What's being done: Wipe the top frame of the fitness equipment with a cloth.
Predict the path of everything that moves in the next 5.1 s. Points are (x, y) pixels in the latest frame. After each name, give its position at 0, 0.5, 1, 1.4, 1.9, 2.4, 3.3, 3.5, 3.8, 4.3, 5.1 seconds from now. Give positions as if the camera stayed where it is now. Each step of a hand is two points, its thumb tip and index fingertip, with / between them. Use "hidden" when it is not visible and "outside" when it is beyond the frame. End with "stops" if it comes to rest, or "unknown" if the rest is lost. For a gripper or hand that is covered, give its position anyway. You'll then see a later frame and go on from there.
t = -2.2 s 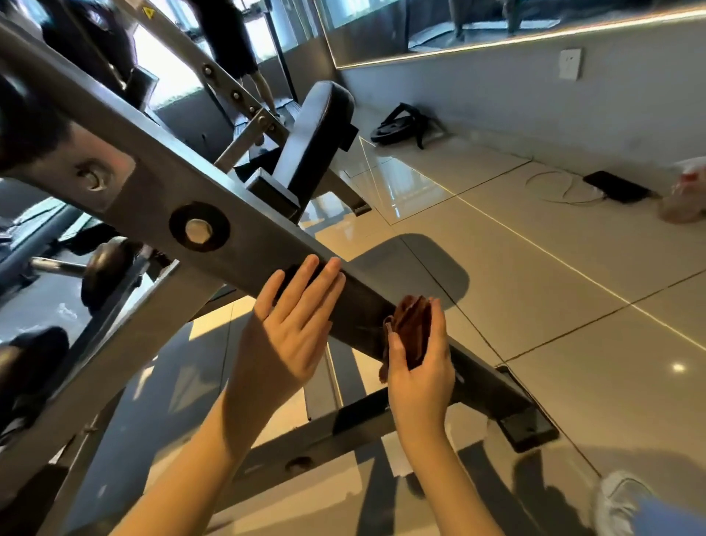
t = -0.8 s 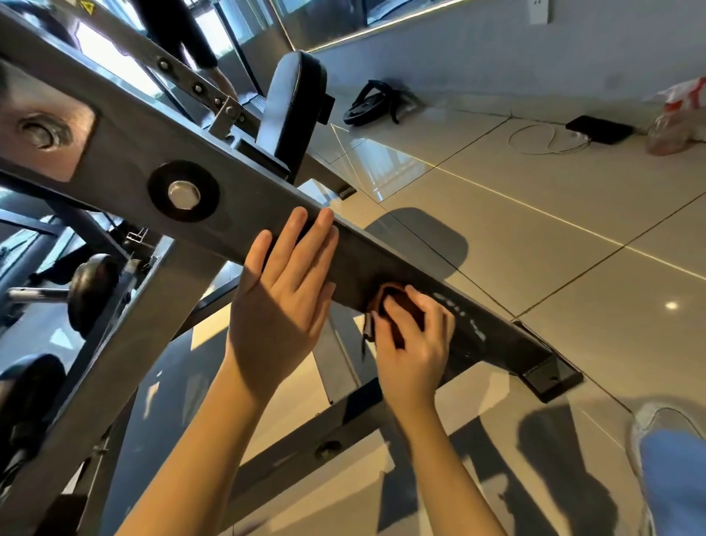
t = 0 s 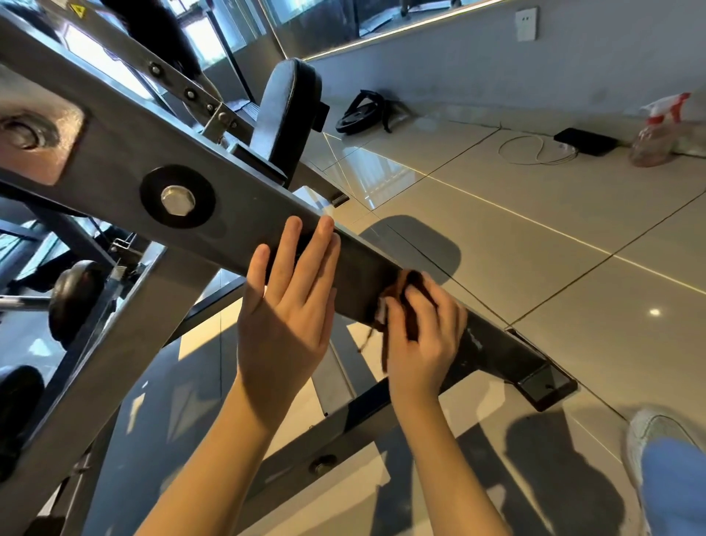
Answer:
dark reddish-brown cloth: (402, 304) (447, 320) (451, 316) (453, 324) (440, 328) (442, 333) (473, 336) (466, 335) (481, 349) (476, 357) (476, 365)
left hand: (322, 272)/(325, 228) (340, 281)/(352, 247) (358, 288)/(381, 255) (361, 288)/(382, 254) (379, 292)/(397, 260) (389, 298)/(409, 266) (401, 306)/(419, 270) (403, 308)/(424, 273) (404, 309)/(426, 272) (411, 313)/(432, 278) (408, 310)/(431, 280)
right hand: (398, 296)/(405, 287) (445, 309)/(464, 295) (444, 317)/(461, 298) (450, 318)/(459, 307) (436, 325)/(450, 313) (435, 322)/(441, 316) (478, 322)/(481, 316) (463, 332)/(469, 323) (484, 338)/(488, 332) (477, 346)/(484, 341) (483, 359)/(489, 350)

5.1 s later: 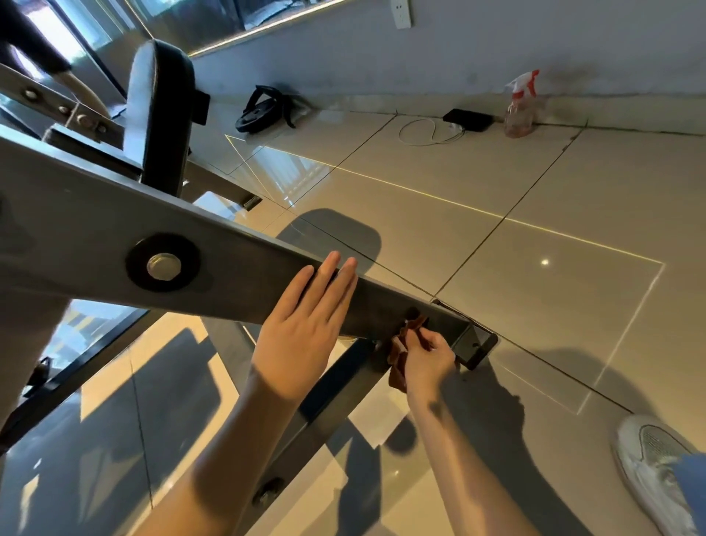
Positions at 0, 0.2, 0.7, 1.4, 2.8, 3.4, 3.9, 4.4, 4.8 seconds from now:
dark reddish-brown cloth: (407, 340) (405, 338) (419, 340) (412, 325) (282, 239) (200, 197) (101, 156) outside outside
left hand: (323, 300)/(343, 264) (322, 302)/(343, 261) (319, 305)/(339, 264) (322, 306)/(342, 264) (172, 262)/(108, 196) (163, 256)/(89, 178) (112, 204)/outside (94, 159)/outside outside
right hand: (412, 333)/(416, 324) (407, 323)/(411, 313) (424, 325)/(423, 319) (411, 321)/(418, 305) (277, 224)/(268, 201) (201, 199)/(177, 162) (112, 157)/(71, 124) (19, 120)/outside outside

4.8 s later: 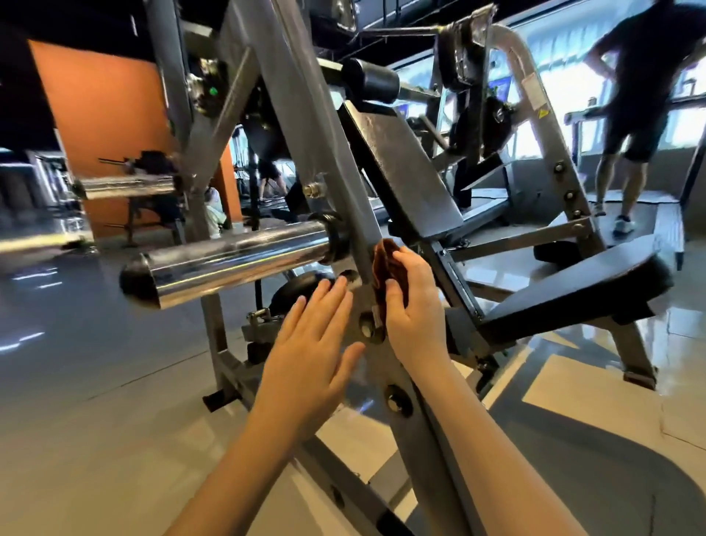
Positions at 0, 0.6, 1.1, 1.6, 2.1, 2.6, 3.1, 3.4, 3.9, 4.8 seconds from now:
dark reddish-brown cloth: (389, 272) (381, 267) (380, 270) (374, 231) (373, 238) (350, 184) (339, 146) (313, 83) (294, 36) outside
left hand: (364, 336)/(349, 289) (314, 248)/(273, 216) (321, 223)/(272, 243) (292, 215)/(274, 242) (286, 245)/(280, 249) (299, 216)/(288, 224) (293, 82)/(286, 85) (286, 17)/(283, 64) outside outside
right hand: (391, 282)/(393, 253) (381, 284)/(385, 252) (382, 288)/(388, 256) (373, 242)/(390, 208) (369, 246)/(388, 216) (348, 185)/(361, 173) (342, 162)/(350, 129) (319, 92)/(327, 71) (292, 45)/(300, 29) outside

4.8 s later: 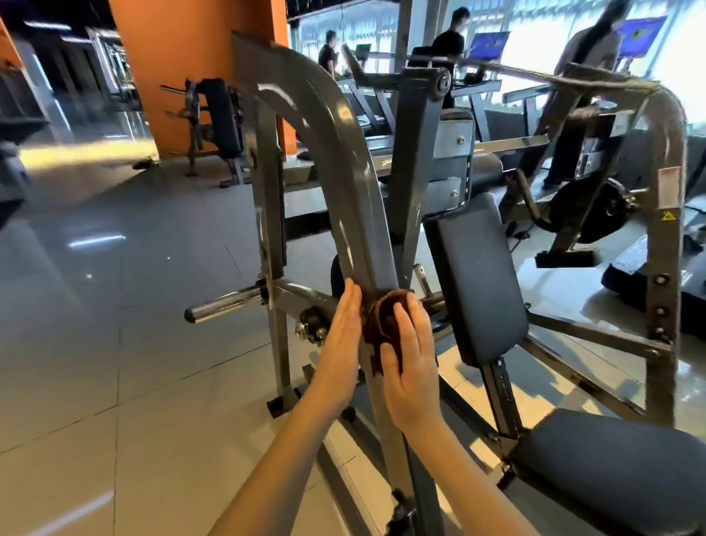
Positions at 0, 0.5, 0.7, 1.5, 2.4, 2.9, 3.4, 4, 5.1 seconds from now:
dark reddish-brown cloth: (388, 323) (374, 254) (371, 252) (359, 183) (355, 177) (364, 212) (350, 156) (317, 74) (360, 192)
left hand: (361, 303)/(359, 275) (352, 304)/(350, 276) (361, 300)/(359, 280) (328, 205)/(336, 176) (326, 203)/(332, 174) (329, 202)/(335, 174) (322, 202)/(332, 175) (304, 119)/(304, 102) (324, 174)/(314, 142)
right hand: (385, 340)/(397, 301) (371, 268)/(383, 230) (374, 265)/(378, 230) (365, 186)/(364, 159) (357, 174)/(353, 149) (366, 209)/(366, 185) (354, 153)/(350, 134) (315, 51)/(304, 52) (356, 207)/(359, 164)

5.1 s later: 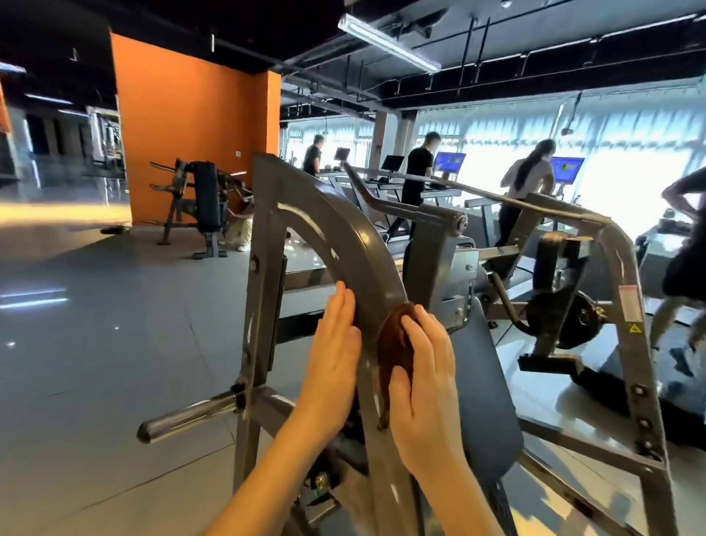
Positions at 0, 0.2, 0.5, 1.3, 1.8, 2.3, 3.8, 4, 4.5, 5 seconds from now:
dark reddish-brown cloth: (398, 345) (395, 339) (402, 372) (404, 456) (404, 486) (399, 476) (379, 475) (391, 403) (393, 417) (400, 473)
left hand: (360, 323)/(346, 282) (358, 334)/(349, 293) (352, 347)/(356, 304) (364, 396)/(377, 346) (362, 399)/(388, 354) (362, 404)/(387, 357) (347, 390)/(386, 358) (349, 365)/(380, 328) (351, 361)/(377, 325) (350, 359)/(372, 321)
right hand: (394, 362)/(397, 314) (393, 347)/(399, 305) (399, 379)/(415, 341) (402, 459)/(431, 424) (404, 488)/(445, 481) (393, 466)/(435, 476) (373, 458)/(395, 442) (383, 389)/(403, 365) (377, 404)/(393, 378) (384, 457)/(400, 433)

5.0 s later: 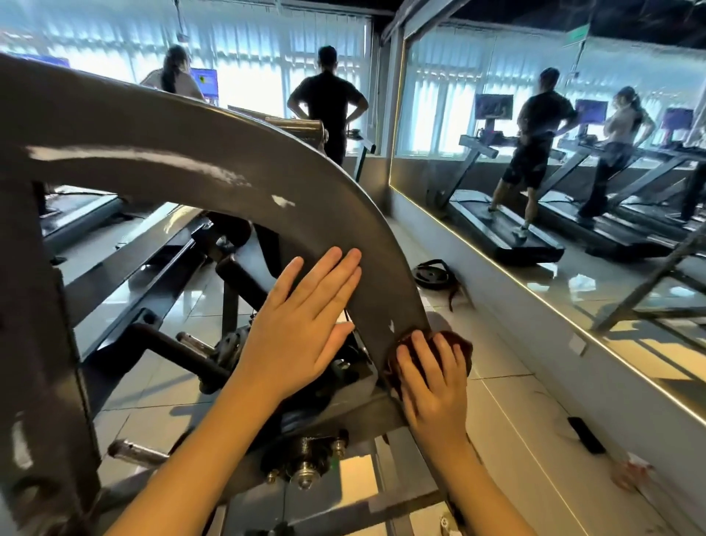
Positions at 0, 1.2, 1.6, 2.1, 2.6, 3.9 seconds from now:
dark reddish-brown cloth: (428, 356) (449, 396) (447, 397) (419, 332) (412, 311) (288, 200)
left hand: (349, 310)/(353, 257) (366, 337)/(362, 285) (367, 337)/(362, 286) (365, 340)/(364, 287) (369, 341)/(365, 286) (217, 246)/(209, 191)
right hand: (403, 361)/(401, 336) (435, 405)/(431, 379) (433, 409)/(430, 376) (397, 339)/(398, 315) (391, 318)/(392, 292) (255, 201)/(262, 164)

